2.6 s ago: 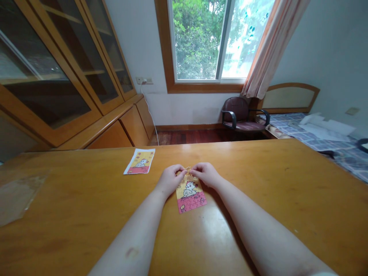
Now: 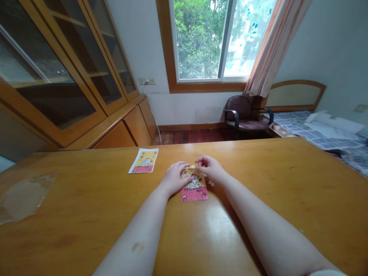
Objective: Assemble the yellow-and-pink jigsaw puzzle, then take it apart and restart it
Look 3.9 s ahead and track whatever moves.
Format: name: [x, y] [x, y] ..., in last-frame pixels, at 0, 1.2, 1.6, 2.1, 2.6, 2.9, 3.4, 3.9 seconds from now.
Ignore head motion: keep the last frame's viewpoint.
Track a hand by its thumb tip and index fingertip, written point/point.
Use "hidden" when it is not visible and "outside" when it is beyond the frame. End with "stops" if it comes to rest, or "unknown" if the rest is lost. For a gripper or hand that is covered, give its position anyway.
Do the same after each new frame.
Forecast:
yellow-and-pink jigsaw puzzle pieces: [194, 185] [194, 174] [192, 174] [190, 176] [192, 177] [192, 177] [193, 175] [191, 178]
left hand: [191, 178]/[190, 165] [192, 179]/[194, 164] [188, 177]/[193, 171] [185, 174]/[192, 170] [195, 189]/[194, 166] [192, 180]/[195, 172] [192, 176]/[193, 169] [189, 171]/[190, 174]
right hand: [196, 168]/[195, 163] [197, 169]/[193, 165] [193, 172]/[190, 169] [191, 179]/[187, 171] [194, 168]/[193, 165] [193, 171]/[192, 168] [198, 173]/[189, 170] [193, 171]/[190, 167]

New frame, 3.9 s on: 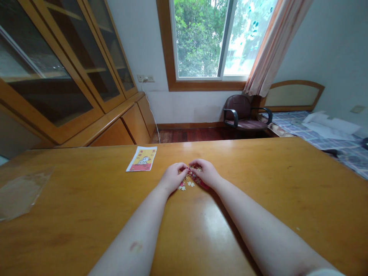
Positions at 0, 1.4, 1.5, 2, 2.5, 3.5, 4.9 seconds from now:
yellow-and-pink jigsaw puzzle pieces: [189, 177] [193, 178] [194, 178] [192, 179] [197, 182] [197, 181] [190, 178]
left hand: [188, 170]/[188, 172] [194, 185]/[193, 168] [193, 184]/[194, 170] [187, 173]/[190, 174] [194, 186]/[197, 177] [191, 185]/[194, 181] [189, 178]/[192, 175]
right hand: [191, 169]/[189, 166] [194, 164]/[192, 163] [194, 165]/[192, 163] [189, 175]/[189, 172] [199, 159]/[197, 161] [198, 161]/[196, 163] [193, 176]/[189, 174]

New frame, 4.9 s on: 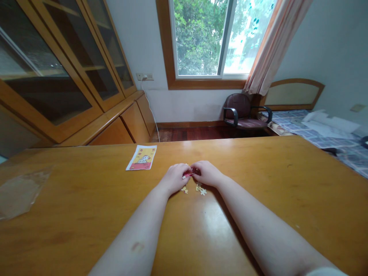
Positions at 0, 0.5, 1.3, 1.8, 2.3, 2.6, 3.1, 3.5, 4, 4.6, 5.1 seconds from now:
yellow-and-pink jigsaw puzzle pieces: [190, 177] [187, 176] [186, 176] [188, 175] [188, 176] [188, 176] [189, 178] [186, 182] [185, 181] [187, 181] [183, 183]
left hand: [189, 177]/[192, 174] [188, 174]/[187, 171] [187, 175]/[185, 171] [188, 175]/[188, 172] [190, 177]/[188, 171] [190, 177]/[190, 170] [189, 176]/[188, 176] [185, 165]/[188, 164] [177, 161]/[179, 160] [184, 164]/[182, 159] [165, 154]/[173, 153]
right hand: [193, 175]/[189, 173] [192, 174]/[190, 172] [195, 181]/[195, 173] [193, 174]/[194, 173] [193, 176]/[193, 175] [192, 175]/[192, 173] [194, 174]/[194, 175] [196, 169]/[194, 169] [196, 165]/[197, 165] [191, 170]/[193, 160] [181, 202]/[175, 176]

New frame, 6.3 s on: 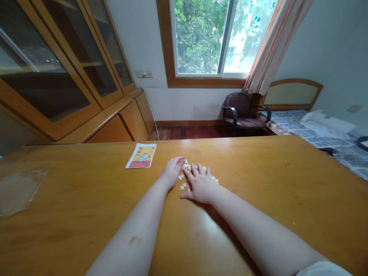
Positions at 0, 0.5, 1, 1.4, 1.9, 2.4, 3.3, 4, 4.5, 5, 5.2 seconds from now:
yellow-and-pink jigsaw puzzle pieces: [189, 176] [187, 183] [190, 180] [191, 182] [197, 183] [197, 185] [197, 183] [198, 182] [196, 183] [191, 181] [190, 182]
left hand: [182, 160]/[185, 159] [185, 161]/[189, 159] [181, 158]/[188, 158] [185, 172]/[190, 168] [190, 177]/[188, 176] [189, 170]/[190, 169] [187, 167]/[188, 169] [187, 162]/[192, 160] [177, 156]/[182, 159] [170, 152]/[177, 157] [170, 151]/[177, 157]
right hand: [180, 194]/[184, 169] [185, 177]/[188, 179] [199, 152]/[200, 162] [193, 166]/[193, 170] [208, 150]/[206, 154] [193, 164]/[195, 167] [196, 159]/[197, 166] [206, 150]/[201, 157] [199, 166]/[203, 170] [177, 191]/[176, 185] [181, 184]/[180, 184]

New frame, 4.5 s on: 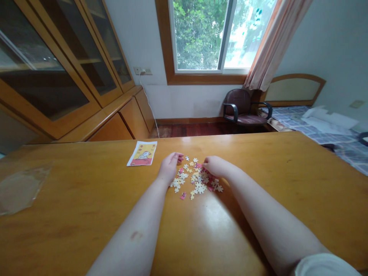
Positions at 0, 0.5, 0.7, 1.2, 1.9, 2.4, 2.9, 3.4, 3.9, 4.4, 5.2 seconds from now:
yellow-and-pink jigsaw puzzle pieces: [197, 179] [192, 178] [191, 179] [195, 177] [188, 174] [192, 175] [192, 165] hidden hidden hidden [196, 173]
left hand: [178, 153]/[183, 157] [171, 149]/[178, 154] [171, 149]/[177, 154] [191, 165]/[189, 156] [186, 157]/[188, 154] [192, 193]/[181, 163] [196, 166]/[187, 151] [195, 158]/[195, 155] [197, 156]/[196, 152] [182, 156]/[189, 151] [184, 150]/[191, 150]
right hand: [200, 163]/[204, 167] [179, 188]/[177, 182] [182, 181]/[181, 181] [202, 193]/[197, 160] [193, 180]/[193, 161] [196, 188]/[199, 162] [193, 169]/[198, 156] [194, 162]/[191, 156] [193, 161]/[190, 157] [188, 164]/[187, 162] [199, 150]/[198, 161]

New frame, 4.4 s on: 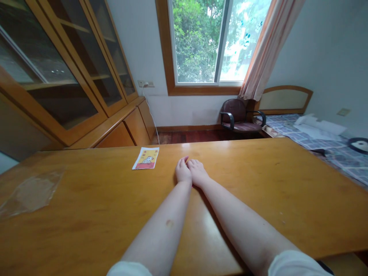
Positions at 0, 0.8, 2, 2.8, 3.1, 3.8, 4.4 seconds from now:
left hand: [182, 160]/[188, 156] [184, 155]/[190, 155] [198, 185]/[194, 163] [181, 171]/[181, 165] [176, 182]/[173, 170] unknown
right hand: [187, 168]/[187, 166] [197, 154]/[196, 165] [196, 179]/[194, 163] [206, 171]/[208, 158] [215, 184]/[217, 164] [207, 190]/[210, 167] [213, 161]/[211, 163]

